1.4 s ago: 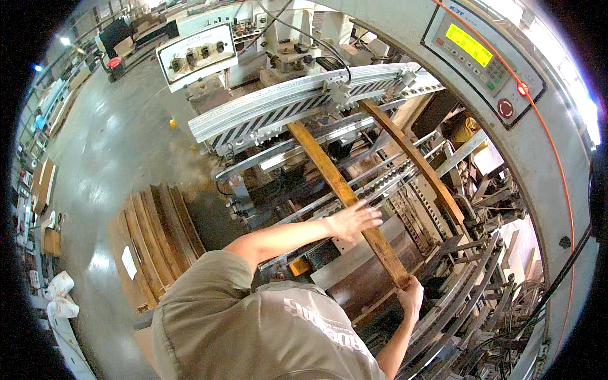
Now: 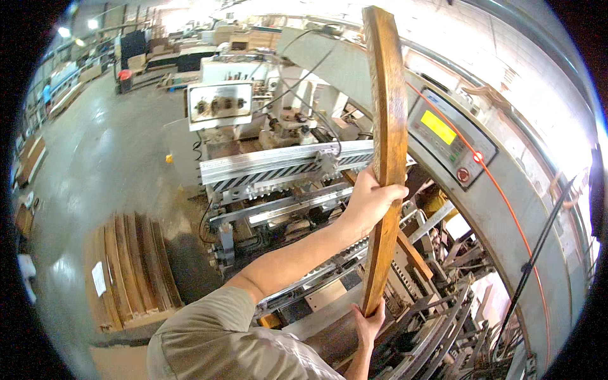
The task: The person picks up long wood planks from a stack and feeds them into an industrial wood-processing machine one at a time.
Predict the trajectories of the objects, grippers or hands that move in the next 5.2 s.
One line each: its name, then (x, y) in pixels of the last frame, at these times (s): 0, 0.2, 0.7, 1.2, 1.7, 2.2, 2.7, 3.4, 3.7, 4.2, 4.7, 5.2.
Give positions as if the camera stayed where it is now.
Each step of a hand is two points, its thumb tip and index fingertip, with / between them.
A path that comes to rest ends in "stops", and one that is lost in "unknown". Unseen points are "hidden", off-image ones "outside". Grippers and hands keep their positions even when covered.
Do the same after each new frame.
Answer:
pair of long brown wood planks: (389, 185) (359, 204) (308, 263) (311, 257) (328, 251) (325, 253) (328, 254) (326, 253) stops
left hand: (405, 189)/(402, 178) (371, 202)/(368, 194) (309, 233)/(304, 237) (298, 223)/(308, 228) (313, 212)/(302, 221) (306, 208)/(292, 221) (307, 207)/(304, 214) (308, 209)/(304, 216) (305, 206)/(302, 212) stops
right hand: (353, 305)/(373, 295) (348, 321)/(365, 312) (341, 346)/(360, 339) (345, 349)/(357, 341) (371, 327)/(379, 326) (385, 331)/(393, 331) (388, 337)/(394, 337) (387, 332)/(392, 336) (385, 331)/(388, 337) (382, 336)/(388, 333) (377, 343)/(387, 331) (383, 333)/(391, 316)

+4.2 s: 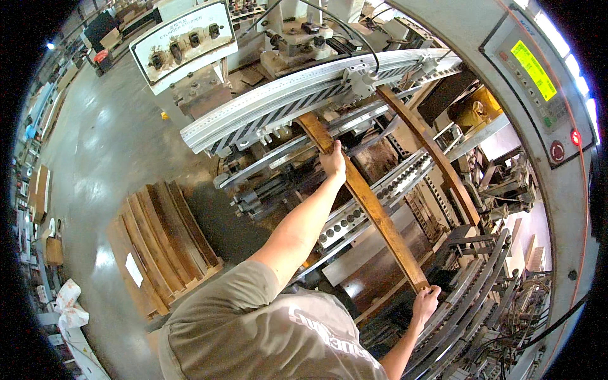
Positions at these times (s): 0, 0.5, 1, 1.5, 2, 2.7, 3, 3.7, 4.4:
right hand: (425, 292)/(432, 288) (420, 301)/(431, 288) (428, 296)/(439, 278) (414, 356)/(427, 352) (402, 257)/(415, 238) (419, 289)/(424, 285) stops

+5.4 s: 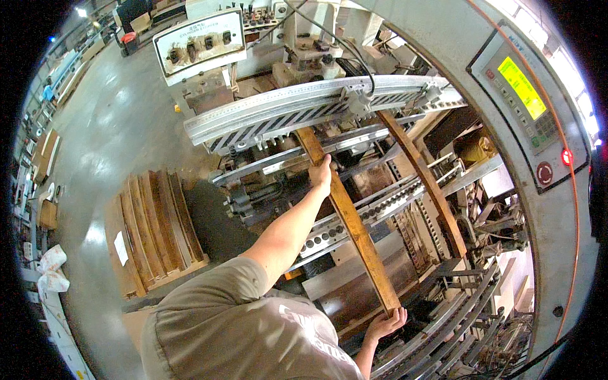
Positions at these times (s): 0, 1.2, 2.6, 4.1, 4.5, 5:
left hand: (329, 154)/(324, 160) (320, 155)/(312, 167) (332, 156)/(329, 161) (324, 150)/(322, 156) stops
right hand: (390, 311)/(397, 309) (388, 320)/(391, 314) (406, 312)/(403, 313) (375, 294)/(390, 286) stops

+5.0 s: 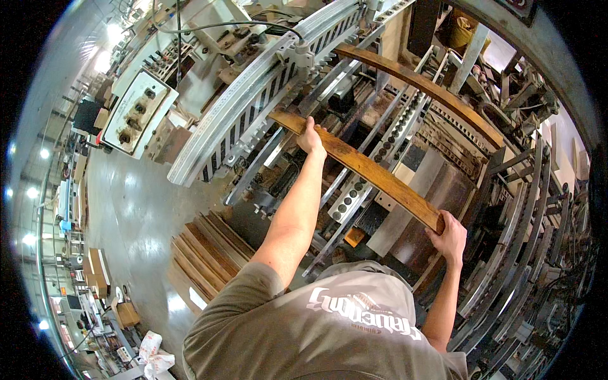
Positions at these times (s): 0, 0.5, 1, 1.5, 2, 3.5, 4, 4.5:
pair of long brown wood planks: (359, 163) (360, 163) (359, 162) (359, 161) (354, 161) (348, 186) (350, 202) (356, 199)
left hand: (309, 117)/(312, 122) (310, 116)/(313, 122) (311, 117)/(312, 123) (312, 117)/(314, 122) (310, 119)/(308, 128) (310, 177)/(337, 164) (343, 183)/(346, 189) (353, 188)/(343, 185)
right hand: (429, 230)/(442, 211) (429, 230)/(442, 212) (430, 230)/(443, 212) (431, 230)/(443, 212) (430, 229)/(439, 214) (423, 282)/(436, 275) (414, 294)/(419, 294) (407, 297)/(408, 288)

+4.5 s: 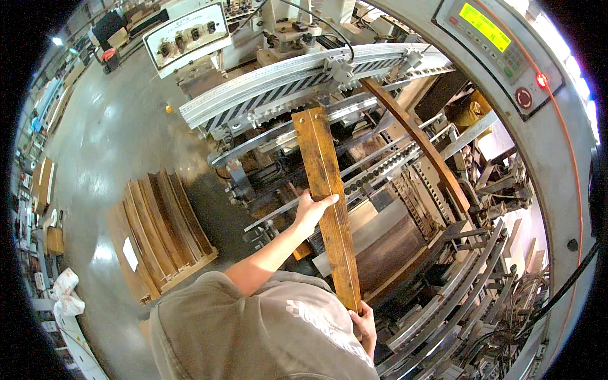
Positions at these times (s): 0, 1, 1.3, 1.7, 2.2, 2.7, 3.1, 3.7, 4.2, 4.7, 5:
pair of long brown wood planks: (332, 207) (361, 226) (353, 233) (350, 230) (360, 235) (369, 241) (396, 249) (371, 296) (380, 295) (376, 281) (381, 284)
left hand: (336, 194)/(326, 190) (371, 261)/(362, 237) (367, 269)/(363, 249) (368, 266)/(365, 248) (370, 269)/(365, 249) (375, 275)/(370, 249) (384, 280)/(392, 259) (354, 322)/(363, 332) (375, 297)/(367, 282) (377, 290)/(374, 291) (377, 293)/(378, 292)
right hand: (347, 313)/(349, 305) (339, 298)/(345, 296) (339, 301)/(344, 300) (333, 304)/(342, 303) (339, 307)/(343, 305) (340, 308)/(345, 306) (352, 309)/(360, 306) (328, 351)/(344, 350) (345, 328)/(349, 327) (336, 345)/(341, 337) (340, 347)/(344, 338)

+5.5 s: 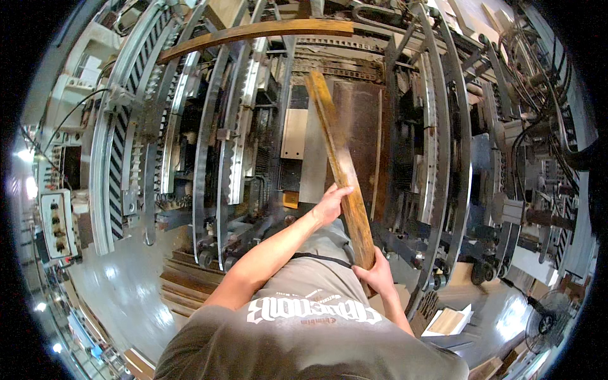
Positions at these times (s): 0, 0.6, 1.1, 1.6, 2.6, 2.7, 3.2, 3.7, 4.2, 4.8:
pair of long brown wood planks: (346, 176) (333, 170) (370, 213) (364, 246) (341, 195) (346, 197) (325, 191) (326, 192) (326, 199) (411, 217)
left hand: (350, 188)/(353, 185) (339, 167)/(342, 160) (354, 243)/(361, 222) (343, 252)/(356, 234) (338, 171)/(336, 164) (346, 179)/(344, 172) (313, 169)/(323, 181) (314, 163)/(327, 170) (312, 172)/(321, 179) (431, 171)/(430, 167)
right hand: (354, 268)/(365, 249) (360, 277)/(374, 260) (344, 221)/(353, 210) (333, 212)/(341, 203) (351, 250)/(349, 241) (348, 221)/(345, 218) (323, 169)/(314, 171) (316, 164)/(304, 170) (318, 172)/(307, 175) (389, 274)/(396, 249)

